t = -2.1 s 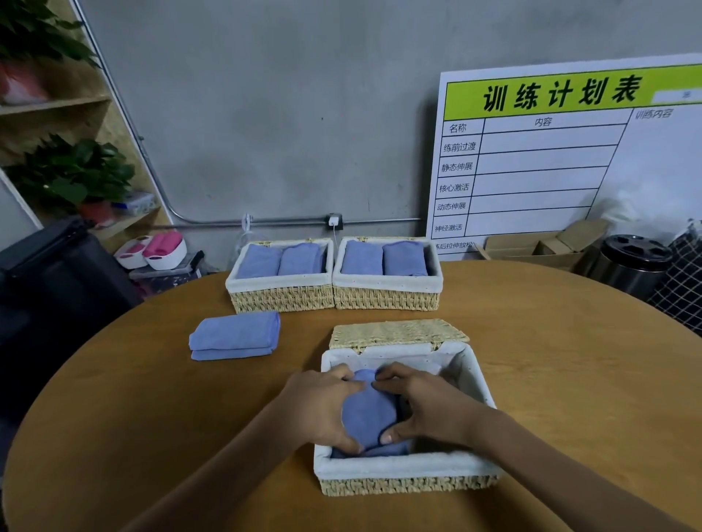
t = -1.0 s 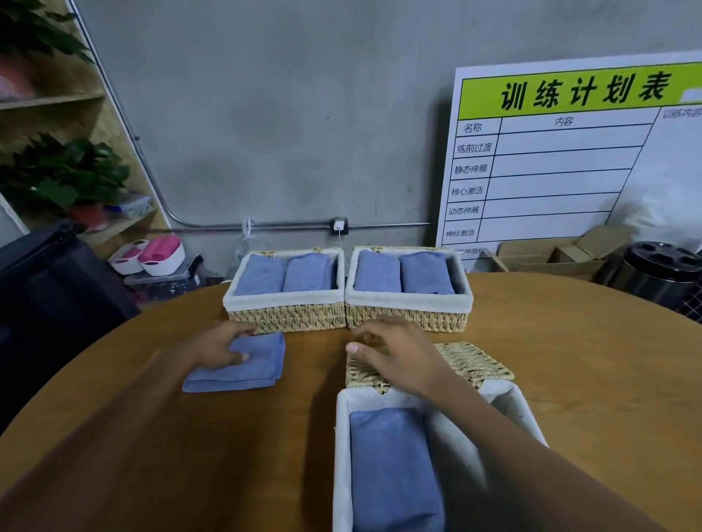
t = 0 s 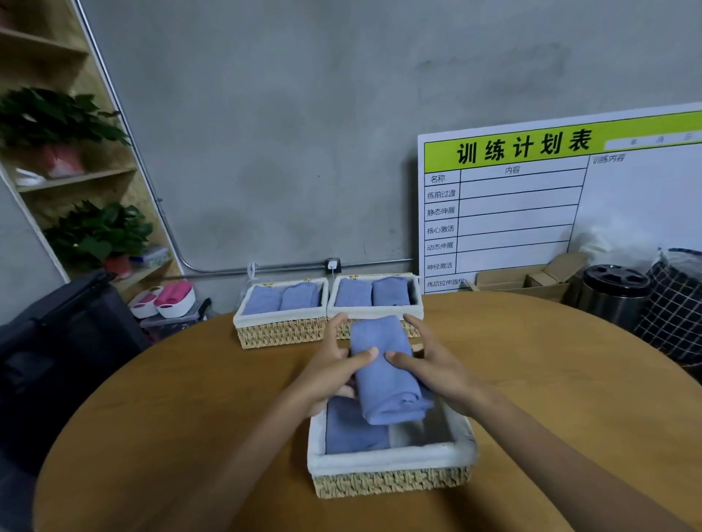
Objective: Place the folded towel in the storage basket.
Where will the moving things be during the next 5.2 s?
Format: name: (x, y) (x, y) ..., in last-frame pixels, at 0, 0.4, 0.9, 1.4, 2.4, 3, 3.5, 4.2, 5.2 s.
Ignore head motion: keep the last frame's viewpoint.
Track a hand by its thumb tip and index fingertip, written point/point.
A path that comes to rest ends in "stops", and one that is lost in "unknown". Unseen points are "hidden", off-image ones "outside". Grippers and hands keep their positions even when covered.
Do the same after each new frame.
folded blue towel: (387, 370) (406, 395) (404, 408) (402, 410) (401, 417) (407, 415) (407, 415) (407, 415) hidden
lidded wicker basket with white liner: (392, 439) (392, 439) (392, 439) (392, 439) (392, 439) (392, 439) (388, 428) (389, 426) (430, 423)
left hand: (377, 352)/(357, 319) (400, 404)/(393, 374) (403, 432)/(397, 399) (401, 442)/(395, 380) (403, 447)/(395, 386) (351, 366)/(329, 331) (359, 351)/(331, 323) (310, 348)/(293, 314) (395, 450)/(344, 373)
right hand: (387, 356)/(401, 317) (406, 390)/(414, 342) (412, 412)/(411, 370) (412, 429)/(405, 383) (417, 443)/(406, 393) (426, 348)/(435, 340) (421, 325)/(413, 340) (474, 313)/(438, 323) (492, 404)/(501, 367)

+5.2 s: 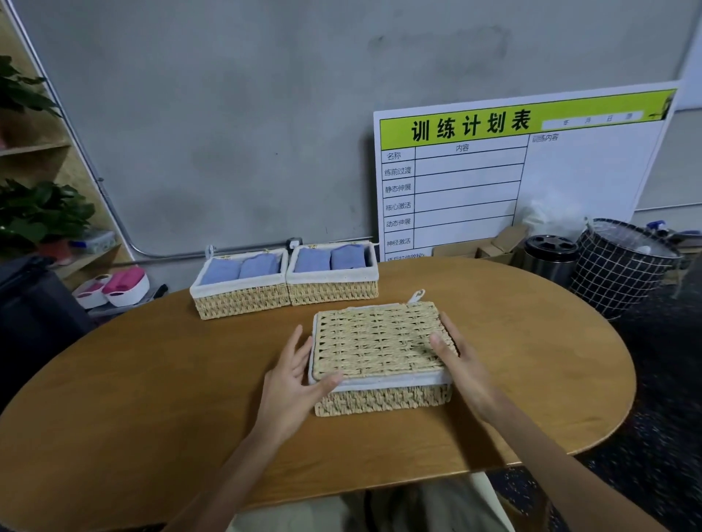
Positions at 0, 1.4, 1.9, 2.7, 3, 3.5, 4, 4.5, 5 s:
lidded wicker basket with white liner: (381, 360) (429, 258) (435, 260) stops
lidded wicker basket with white liner: (333, 271) (333, 271) (333, 271) (333, 271) (330, 260) (327, 254) (330, 268) (337, 271) (337, 271)
left hand: (348, 379)/(301, 322) (413, 256)/(386, 239) (359, 227)/(349, 215) (318, 238)/(301, 235) (316, 222)/(291, 209) (290, 209)/(273, 208) (300, 247)/(287, 230) (233, 252)/(209, 240) (237, 251)/(215, 242)
right hand: (432, 335)/(442, 308) (471, 237)/(466, 235) (443, 194)/(436, 202) (354, 218)/(364, 233) (364, 191)/(369, 209) (379, 190)/(378, 206) (339, 238)/(354, 237) (269, 240)/(284, 242) (258, 238)/(274, 239)

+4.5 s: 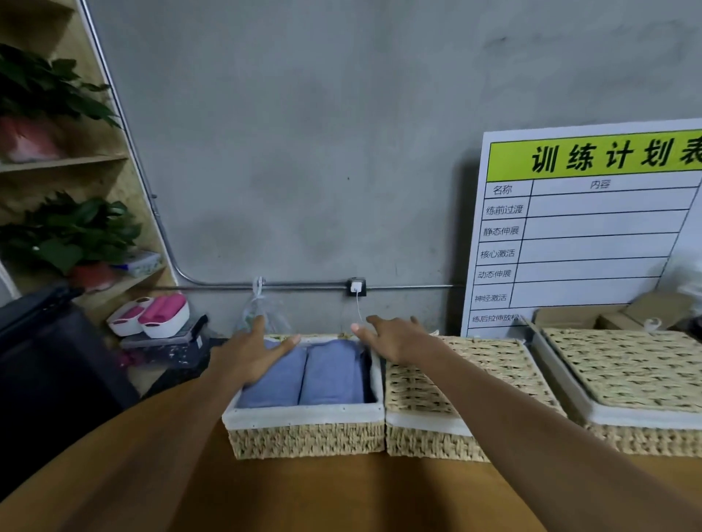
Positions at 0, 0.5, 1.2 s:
lidded wicker basket with white liner: (307, 395) (307, 396) (297, 409)
left hand: (297, 337)/(262, 309) (302, 334)/(270, 309) (208, 319)/(237, 331)
right hand: (354, 323)/(370, 319) (338, 318)/(356, 311) (359, 319)/(364, 306)

